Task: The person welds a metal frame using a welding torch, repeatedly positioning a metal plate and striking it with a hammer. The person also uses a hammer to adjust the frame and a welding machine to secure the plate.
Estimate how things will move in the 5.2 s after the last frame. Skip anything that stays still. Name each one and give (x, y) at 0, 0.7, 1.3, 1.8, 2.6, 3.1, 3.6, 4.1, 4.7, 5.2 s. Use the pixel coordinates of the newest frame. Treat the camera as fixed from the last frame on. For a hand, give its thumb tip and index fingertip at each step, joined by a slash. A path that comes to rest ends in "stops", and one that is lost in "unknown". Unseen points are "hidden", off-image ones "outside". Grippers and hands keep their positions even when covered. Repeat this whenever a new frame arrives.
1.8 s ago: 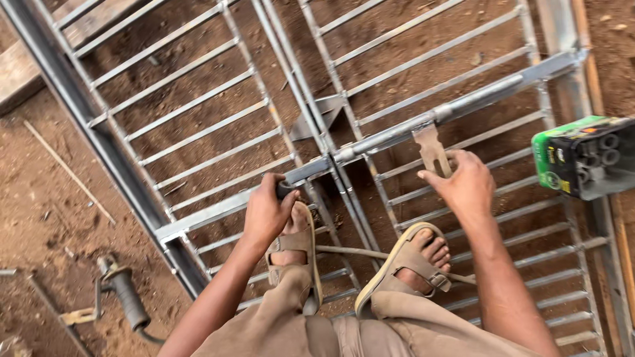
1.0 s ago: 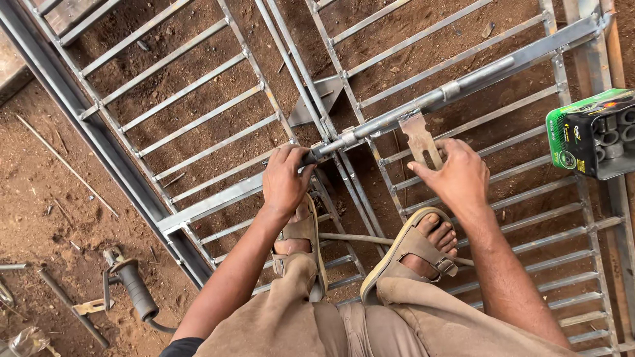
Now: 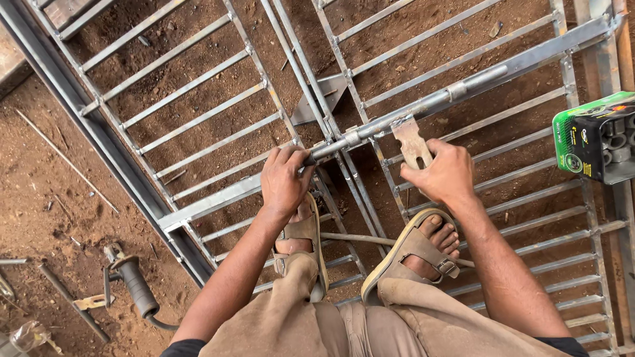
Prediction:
sliding gate bolt with flat slotted handle: (409, 137) (377, 150) (376, 145) (376, 145) (379, 149) (379, 148) (379, 148) (379, 145) (386, 144) (398, 139)
short steel sleeve: (310, 157) (314, 152) (312, 152) (300, 148) stops
short steel sleeve: hidden hidden (377, 171) (302, 179) (281, 172) (282, 172) (282, 172) (285, 170) (289, 167) (297, 163)
left hand: (313, 167)/(307, 155) (320, 166)/(315, 151) (344, 184)/(329, 159) (309, 192)/(301, 171) (288, 179)/(279, 166) (289, 178)/(282, 166) (289, 179)/(283, 163) (295, 176)/(287, 161) (295, 175)/(288, 159) (306, 173)/(300, 156)
right hand: (406, 167)/(422, 160) (370, 180)/(396, 164) (373, 176)/(364, 159) (381, 171)/(380, 154) (371, 181)/(398, 152) (375, 177)/(390, 162) (375, 179)/(380, 167) (370, 176)/(377, 176) (380, 170)/(385, 173) (394, 165)/(397, 169)

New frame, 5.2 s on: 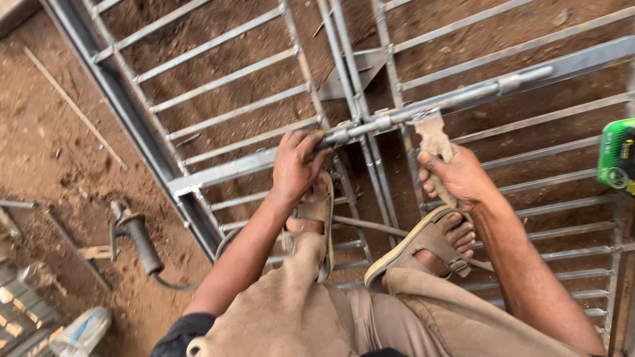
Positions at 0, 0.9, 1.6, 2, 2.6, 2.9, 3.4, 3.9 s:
sliding gate bolt with flat slotted handle: (431, 129) (426, 129) (418, 134) (415, 133) (411, 135) (409, 135) (409, 138) (416, 135)
short steel sleeve: (319, 142) (336, 136) (337, 136) (337, 135) (336, 137) (336, 137) (325, 139) (321, 137)
left hand: (327, 153)/(322, 134) (328, 152)/(326, 133) (327, 151)/(324, 130) (327, 150)/(325, 130) (327, 152)/(325, 132) (328, 152)/(324, 132) (326, 156)/(316, 132) (327, 177)/(319, 166)
right hand: (420, 156)/(422, 160) (415, 155)/(416, 161) (398, 164)/(411, 157) (398, 166)/(424, 149) (395, 166)/(432, 143) (394, 167)/(428, 147) (392, 165)/(417, 152) (395, 161)/(416, 152)

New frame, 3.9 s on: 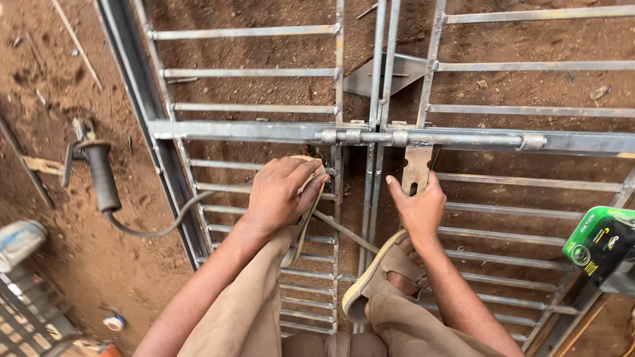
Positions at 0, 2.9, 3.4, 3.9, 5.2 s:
sliding gate bolt with flat slotted handle: (419, 161) (426, 154) (428, 152) (501, 156) (494, 155)
short steel sleeve: (352, 136) (352, 136) (352, 136) (352, 136) (386, 143)
right hand: (389, 178)/(411, 174) (425, 171)/(415, 179) (427, 174)/(417, 181) (496, 173)/(480, 183) (499, 176)/(480, 175)

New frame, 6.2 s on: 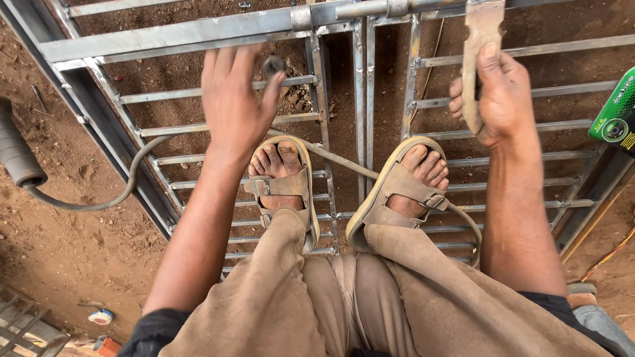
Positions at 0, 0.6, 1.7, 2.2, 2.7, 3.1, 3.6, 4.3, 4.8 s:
sliding gate bolt with flat slotted handle: (483, 22) (442, 26) (444, 24) (438, 28) (430, 29) (428, 28) (431, 25) (533, 16) (454, 25)
short steel sleeve: (273, 66) hidden hidden hidden hidden hidden hidden hidden (286, 65)
short steel sleeve: (301, 18) (305, 16) (305, 16) (305, 18) (305, 16) (303, 17) (308, 15) (307, 14) (220, 9)
left hand: (280, 76)/(259, 50) (305, 35)/(307, 2) (300, 36)/(297, 5) (306, 34)/(299, 9) (300, 36)/(304, 1) (296, 37)/(300, 8) (302, 34)/(302, 2) (301, 32)/(301, 1) (232, 30)/(213, 3)
right hand: (489, 46)/(467, 60) (446, 48)/(427, 68) (453, 48)/(428, 66) (437, 50)/(420, 68) (402, 60)/(429, 52) (400, 68)/(426, 58) (412, 74)/(422, 66) (493, 62)/(508, 62) (424, 74)/(442, 70)

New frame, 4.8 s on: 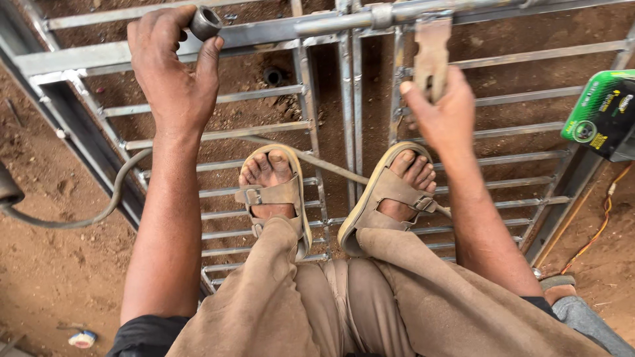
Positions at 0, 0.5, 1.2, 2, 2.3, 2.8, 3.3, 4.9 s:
sliding gate bolt with flat slotted handle: (433, 38) (422, 38) (409, 38) (409, 39) stops
short steel sleeve: (205, 23) (213, 31) (232, 39) (262, 32) stops
left hand: (218, 43)/(198, 18) (229, 48)/(206, 26) (236, 56)/(218, 30) (256, 45)/(258, 18) (254, 45)/(257, 18) (255, 44)/(258, 18) (257, 43)/(258, 21) (255, 48)/(250, 20)
right hand: (407, 84)/(423, 79) (401, 87)/(416, 80) (389, 86)/(404, 80) (383, 84)/(399, 78) (386, 82)/(399, 78) (389, 84)/(398, 78) stops

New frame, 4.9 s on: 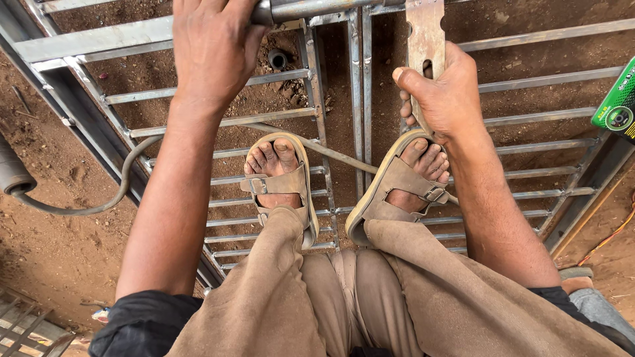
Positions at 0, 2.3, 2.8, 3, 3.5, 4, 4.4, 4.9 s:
sliding gate bolt with flat slotted handle: (425, 20) (420, 30) (420, 30) (420, 30) (420, 30) (420, 30) (420, 30) (414, 27)
short steel sleeve: (262, 12) (295, 86) (295, 86) (295, 86) hidden hidden hidden hidden
shiny short steel sleeve: hidden hidden hidden hidden hidden hidden (502, 58) (261, 47)
left hand: (257, 29)/outside (272, 79)/(264, 68) (270, 75)/(261, 66) (267, 73)/(263, 67) (279, 79)/(267, 76) (290, 23)/(285, 16) (340, 73)/(336, 51) (288, 56)/(269, 25)

